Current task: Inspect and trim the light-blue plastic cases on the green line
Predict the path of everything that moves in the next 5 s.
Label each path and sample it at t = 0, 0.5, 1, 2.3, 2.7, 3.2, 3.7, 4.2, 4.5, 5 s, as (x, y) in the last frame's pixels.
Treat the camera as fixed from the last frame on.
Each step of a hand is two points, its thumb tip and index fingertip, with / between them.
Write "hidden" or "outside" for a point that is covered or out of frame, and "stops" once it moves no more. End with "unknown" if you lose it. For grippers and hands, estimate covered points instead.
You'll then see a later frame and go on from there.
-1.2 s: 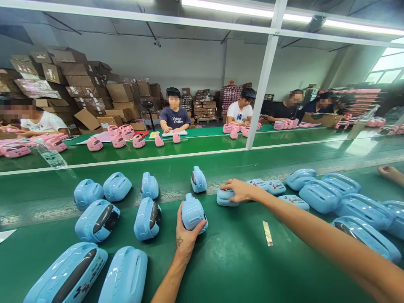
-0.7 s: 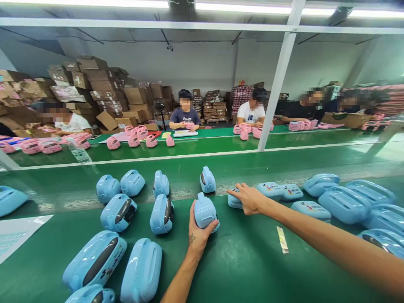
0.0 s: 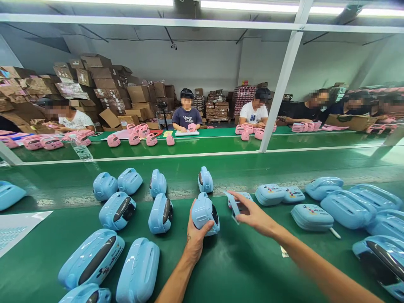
light-blue plastic case with handle: (205, 213) (209, 216) (219, 224) (230, 227) (226, 228) (226, 226) (226, 226) (224, 224) (223, 217) (229, 221)
light-blue Mickey cover panel: (233, 206) (221, 215) (228, 225) (227, 228) (237, 230) (238, 227) (237, 227) (233, 226) (225, 219) (231, 231)
left hand: (212, 219)/(198, 201) (214, 221)/(206, 203) (218, 227)/(215, 209) (210, 232)/(221, 215) (224, 227)/(218, 209) (228, 227)/(218, 211) (229, 226)/(217, 211) (222, 221)/(217, 210) (215, 224)/(208, 205) (226, 241)/(219, 212)
right hand: (236, 217)/(225, 192) (220, 234)/(218, 204) (222, 261)/(220, 212) (234, 259)/(231, 209) (227, 268)/(225, 217) (228, 264)/(226, 218) (228, 265)/(227, 217) (222, 262)/(221, 214) (233, 227)/(230, 204) (231, 240)/(228, 211)

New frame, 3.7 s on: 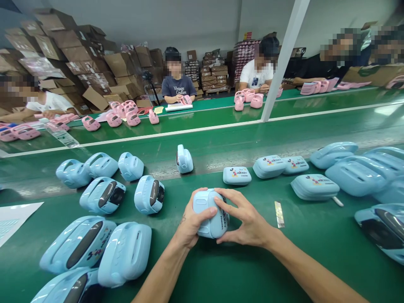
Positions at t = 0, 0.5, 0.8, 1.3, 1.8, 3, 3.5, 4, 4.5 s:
light-blue plastic case with handle: (208, 213) (206, 210) (207, 202) (217, 204) (214, 204) (200, 153) stops
light-blue plastic case with handle: (149, 194) (149, 194) (149, 194) (149, 194) (149, 194) (149, 200) (195, 186) (195, 192) (199, 198)
light-blue Mickey cover panel: (220, 215) (216, 212) (209, 204) (218, 215) (215, 217) (194, 157) stops
light-blue Mickey cover panel: (237, 174) (237, 174) (237, 174) (237, 174) (237, 174) (237, 174) (237, 174) (230, 173) (221, 192)
left hand: (216, 207)/(207, 190) (210, 202)/(207, 189) (201, 206)/(197, 185) (216, 220)/(210, 190) (216, 219)/(209, 190) (199, 201)/(196, 194) (178, 190)/(192, 185) (173, 190)/(188, 182) (188, 194)/(190, 183)
right hand: (217, 243)/(213, 199) (211, 241)/(208, 195) (222, 207)/(221, 182) (222, 218)/(219, 190) (222, 213)/(219, 188) (147, 190)/(135, 192) (202, 166)/(201, 172) (237, 188)/(228, 168) (220, 194)/(214, 180)

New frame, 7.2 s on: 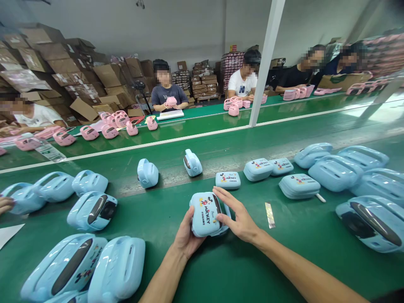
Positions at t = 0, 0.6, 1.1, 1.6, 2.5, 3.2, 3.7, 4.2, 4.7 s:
light-blue plastic case with handle: (208, 214) (202, 219) (202, 219) (200, 216) (207, 211) (208, 209) (208, 210) (208, 206) (204, 202)
light-blue Mickey cover panel: (205, 214) (212, 219) (214, 220) (210, 217) (208, 223) (209, 221) (209, 223) (213, 213) (202, 207)
left hand: (195, 205)/(205, 203) (210, 218)/(199, 197) (211, 216)/(200, 198) (206, 211)/(195, 197) (208, 229)/(203, 200) (207, 226)/(201, 196) (204, 218)/(201, 198) (212, 230)/(199, 192) (195, 209)/(194, 192)
right hand: (215, 217)/(212, 191) (212, 248)/(208, 203) (212, 247)/(208, 203) (205, 252)/(202, 201) (214, 225)/(210, 196) (215, 219)/(213, 196) (215, 219)/(213, 196) (222, 203)/(213, 195) (222, 200)/(211, 195)

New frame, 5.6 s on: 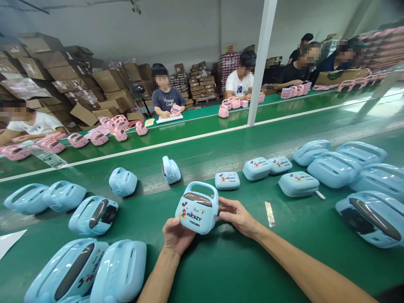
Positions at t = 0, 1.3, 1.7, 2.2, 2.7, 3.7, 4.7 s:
light-blue plastic case with handle: (198, 209) (208, 213) (208, 212) (197, 206) (201, 204) (202, 208) (202, 213)
light-blue Mickey cover panel: (195, 215) (209, 226) (209, 224) (206, 207) (209, 205) (204, 222) (204, 225)
left hand: (179, 218)/(192, 195) (214, 228)/(205, 203) (211, 235)/(202, 196) (211, 216)/(191, 192) (200, 190)/(198, 187) (181, 195)/(196, 197) (179, 202)/(197, 202)
right hand: (219, 217)/(209, 197) (216, 227)/(210, 198) (219, 217)/(212, 199) (207, 199)/(205, 197) (213, 193)/(208, 192) (202, 222)/(208, 194) (214, 197)/(207, 203)

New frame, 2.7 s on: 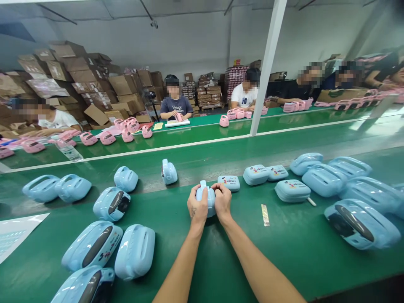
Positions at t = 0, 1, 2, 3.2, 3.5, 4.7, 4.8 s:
light-blue plastic case with handle: (206, 199) (207, 203) (206, 207) (214, 200) (206, 203) (196, 203) (197, 203)
light-blue Mickey cover panel: (213, 201) (208, 215) (207, 217) (217, 209) (207, 213) (197, 213) (198, 212)
left hand: (206, 188)/(203, 185) (189, 190)/(201, 194) (187, 196)/(202, 198) (216, 209)/(205, 187) (204, 213)/(200, 193) (189, 200)/(190, 190) (187, 198)/(189, 189)
right hand: (217, 191)/(212, 190) (206, 214)/(212, 192) (217, 194)/(210, 200) (232, 184)/(218, 189) (221, 189)/(211, 194) (206, 214)/(202, 192) (205, 216)/(203, 191)

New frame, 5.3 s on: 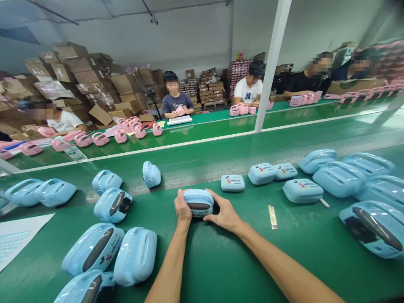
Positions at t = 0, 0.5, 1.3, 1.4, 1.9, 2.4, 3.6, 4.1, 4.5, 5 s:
light-blue plastic case with handle: (198, 203) (206, 196) (202, 196) (201, 198) (217, 212) (219, 217) stops
light-blue Mickey cover panel: (199, 213) (213, 197) (208, 200) (209, 202) (221, 221) (219, 226) (217, 229) stops
flat yellowish trimming blade: (273, 217) (273, 217) (273, 217) (273, 217) (269, 215) (241, 203) (232, 222) (233, 227) (232, 220) (233, 223)
left hand: (181, 188)/(194, 192) (211, 211)/(196, 186) (205, 207)/(191, 188) (204, 204)/(190, 191) (222, 231)/(213, 204) (223, 231)/(215, 209) (231, 230)/(220, 208) (231, 232)/(220, 210) stops
right hand: (204, 221)/(205, 191) (219, 194)/(207, 197) (213, 200)/(212, 186) (212, 207)/(211, 192) (273, 218)/(266, 207) (237, 207)/(235, 207) (227, 222)/(221, 228) (231, 224)/(223, 233) (225, 224)/(222, 230) (225, 224)/(221, 230)

